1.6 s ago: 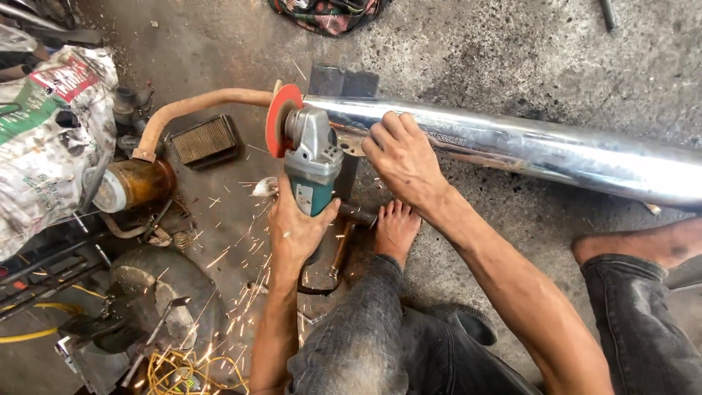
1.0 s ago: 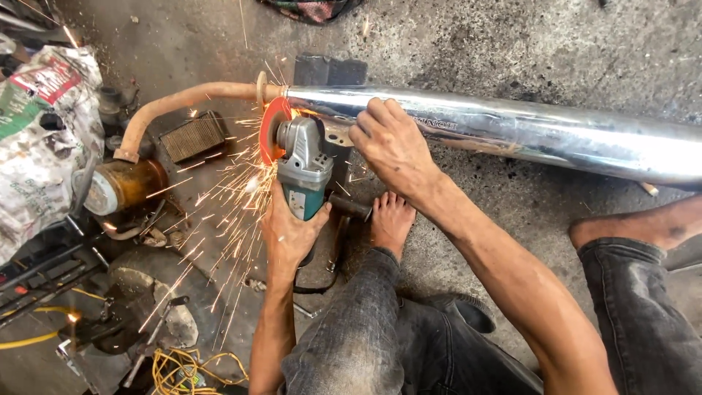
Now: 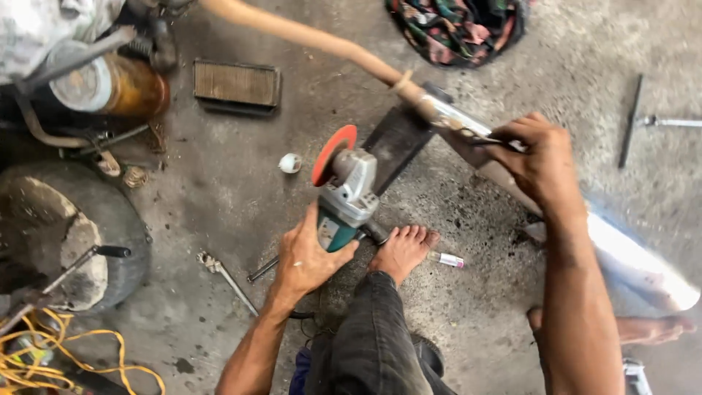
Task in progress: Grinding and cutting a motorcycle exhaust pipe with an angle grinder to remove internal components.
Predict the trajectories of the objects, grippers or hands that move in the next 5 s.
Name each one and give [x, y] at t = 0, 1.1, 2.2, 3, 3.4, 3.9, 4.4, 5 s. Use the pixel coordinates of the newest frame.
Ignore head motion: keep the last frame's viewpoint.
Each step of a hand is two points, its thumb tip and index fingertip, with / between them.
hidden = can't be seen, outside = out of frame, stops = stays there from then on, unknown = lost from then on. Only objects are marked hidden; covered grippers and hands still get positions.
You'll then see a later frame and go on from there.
teal angle grinder: [343, 208] [405, 184] [434, 170] [330, 231] [308, 233] [210, 228] [186, 204] [194, 211]
chrome muffler: [587, 225] [573, 217] [583, 222] [561, 223] [512, 209] [512, 209] [517, 222] [548, 229]
bent rusty header pipe: [307, 36] [316, 39] [324, 41] [306, 47] [284, 61] [284, 61] [354, 68] [300, 35]
metal hammer: [371, 233] [371, 233] [371, 233] [371, 233] [371, 233] [371, 233] [371, 233] [356, 227]
left hand: [355, 246]/[326, 200] [397, 216]/[370, 166] [416, 201]/[389, 160] [343, 260]/[307, 219] [335, 270]/[306, 223] [254, 251]/[230, 246] [220, 213]/[185, 214] [355, 245]/[344, 231]
right hand: [481, 149]/[488, 143] [481, 158]/[484, 155] [468, 151]/[476, 158] [428, 200]/[443, 175] [302, 251]/[327, 245] [395, 229]/[402, 198] [459, 150]/[473, 150] [446, 144]/[461, 154]

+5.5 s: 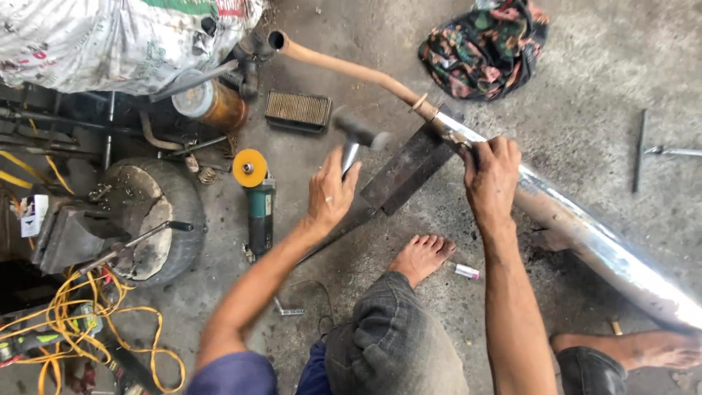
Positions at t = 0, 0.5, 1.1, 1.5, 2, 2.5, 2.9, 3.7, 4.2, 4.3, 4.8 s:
chrome muffler: [562, 219] [576, 223] [573, 220] [570, 219] [561, 213] [517, 177] [559, 185] [587, 189] [564, 187] [556, 187] [566, 194]
bent rusty header pipe: [356, 70] [366, 78] [350, 74] [353, 73] [347, 83] [357, 77] [358, 70] [355, 74] [352, 88] [341, 94] [350, 110]
metal hammer: [353, 145] [319, 83] [350, 123] [301, 81] [334, 250] [338, 249] [344, 159] [320, 132] [339, 245] stops
left hand: [360, 169]/[349, 156] [326, 107]/[315, 90] [346, 140]/[339, 121] [310, 107]/[298, 85] [334, 262]/[329, 244] [335, 260]/[333, 246] [342, 177]/[336, 157] [325, 147]/[315, 134] [329, 225]/[320, 213] [298, 155]/[285, 142] [320, 40]/[321, 51]
right hand: [464, 151]/[475, 156] [462, 156]/[471, 163] [462, 150]/[470, 156] [466, 150]/[473, 155] [477, 151]/[488, 154] [473, 135]/[489, 114] [460, 164]/[493, 107] [468, 167]/[495, 113] [469, 170]/[488, 119] [463, 176]/[482, 126] [453, 174]/[468, 150]

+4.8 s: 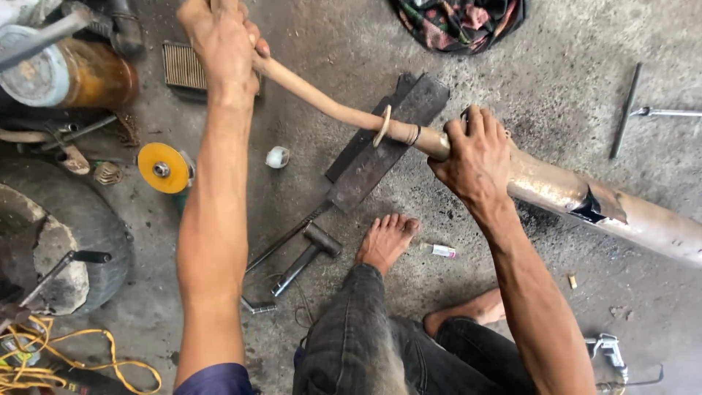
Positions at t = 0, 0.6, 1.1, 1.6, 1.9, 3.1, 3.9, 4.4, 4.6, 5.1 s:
chrome muffler: [570, 195] [564, 191] [558, 191] [568, 190] [581, 199] [572, 211] [558, 216] [559, 205] [567, 205] [499, 201]
bent rusty header pipe: [296, 86] [302, 90] [309, 81] [311, 86] [308, 87] [289, 101] [298, 97] [287, 87] [285, 85] [243, 81]
left hand: outside/[237, 1] outside outside/[243, 5] outside/[237, 16] outside/[226, 21] [181, 27]/[203, 52] [181, 28]/[205, 59] [151, 86]/[206, 78] [145, 98]/[205, 90] [108, 10]/[142, 35]
right hand: [436, 161]/[454, 131] [432, 167]/[449, 135] [428, 168]/[450, 140] [437, 181]/[446, 137] [446, 186]/[467, 147] [447, 187]/[467, 165] [453, 152]/[477, 174] [456, 150]/[478, 176] [457, 143]/[480, 169] [443, 138]/[470, 160]

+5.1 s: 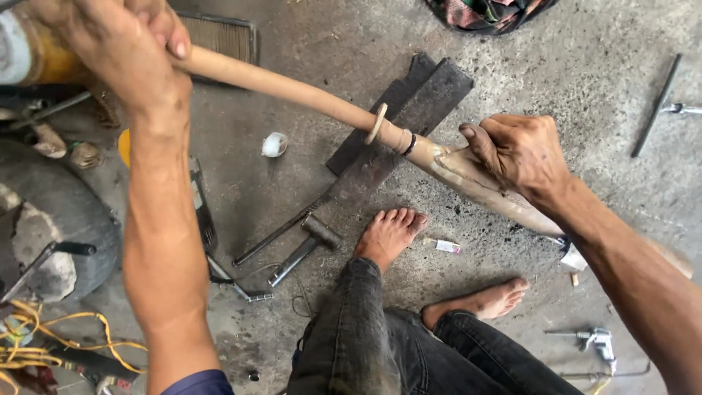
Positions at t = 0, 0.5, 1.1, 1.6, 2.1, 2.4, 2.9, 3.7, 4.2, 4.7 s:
chrome muffler: [526, 208] [465, 142] [553, 203] [556, 201] [550, 172] [536, 160] [558, 175] [630, 192] outside outside
bent rusty header pipe: [252, 78] [233, 58] [192, 85] [269, 76] outside [329, 2] stops
left hand: outside/[121, 4] outside outside/[7, 30] [101, 56]/[164, 79] [327, 87]/[316, 65] [338, 150]/[327, 131] [399, 229]/[400, 206] [438, 239]/[435, 210] outside unknown
right hand: [470, 136]/[495, 161] [474, 192]/[476, 178] [515, 185]/[526, 156] [553, 253]/[566, 224] [479, 140]/[477, 117] [470, 133]/[472, 119] [485, 138]/[474, 120] [628, 105]/[626, 112] outside outside

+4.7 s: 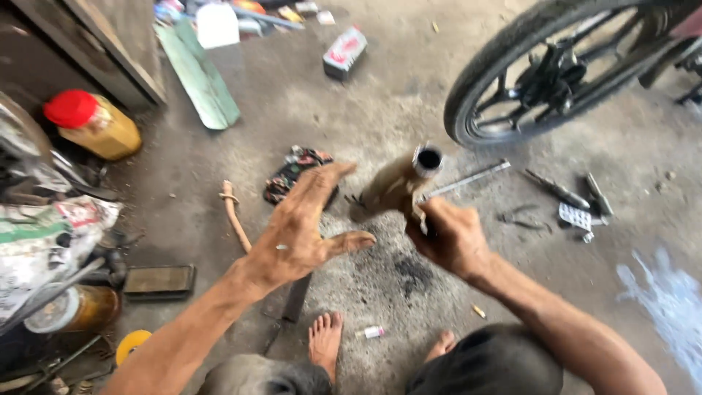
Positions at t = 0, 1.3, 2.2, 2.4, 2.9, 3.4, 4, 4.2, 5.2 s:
chrome muffler: [393, 189] [426, 274] [428, 269] [422, 258] [424, 272] [432, 280] [418, 274] [419, 282] [452, 217]
left hand: [373, 246]/[353, 169] [461, 341]/[460, 301] [450, 341]/[453, 297] [440, 326]/[439, 289] [467, 370]/[473, 331] [481, 375]/[493, 349] outside/[488, 349] outside/[466, 338] [337, 241]/[333, 209]
right hand: [417, 215]/[423, 221] [451, 317]/[458, 321] [448, 301]/[441, 298] [445, 284]/[439, 279] [452, 287]/[442, 285] [456, 290]/[439, 281] [462, 295]/[438, 277] [467, 293]/[441, 275] [483, 239]/[491, 243]

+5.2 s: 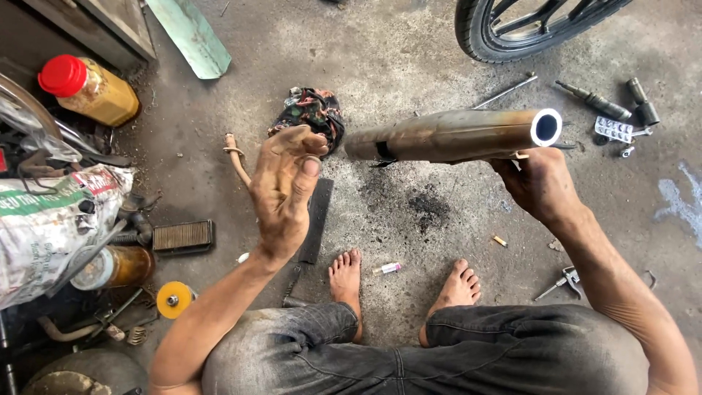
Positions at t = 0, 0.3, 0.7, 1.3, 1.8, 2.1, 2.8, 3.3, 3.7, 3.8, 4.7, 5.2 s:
chrome muffler: [455, 136] [445, 147] [415, 171] [402, 184] [411, 189] [414, 186] [410, 183] [411, 182] stops
left hand: [312, 164]/[304, 129] [322, 163]/[316, 129] [388, 260]/[382, 185] [431, 271]/[420, 233] [455, 281]/[448, 249] [467, 284]/[462, 253] [467, 284]/[473, 254] [466, 294]/[478, 259] [466, 306]/[481, 262] [465, 304]/[483, 257] [458, 268]/[484, 237] [452, 259]/[482, 228]
right hand: [490, 155]/[500, 159] [484, 161]/[501, 164] [455, 212]/[464, 214] [425, 232]/[434, 241] [444, 243]/[453, 250] [453, 243]/[463, 254] [456, 245]/[464, 255] [449, 249]/[458, 256] [450, 252]/[454, 257] [447, 250]/[453, 255] [445, 252]/[455, 257] [442, 247]/[451, 250]

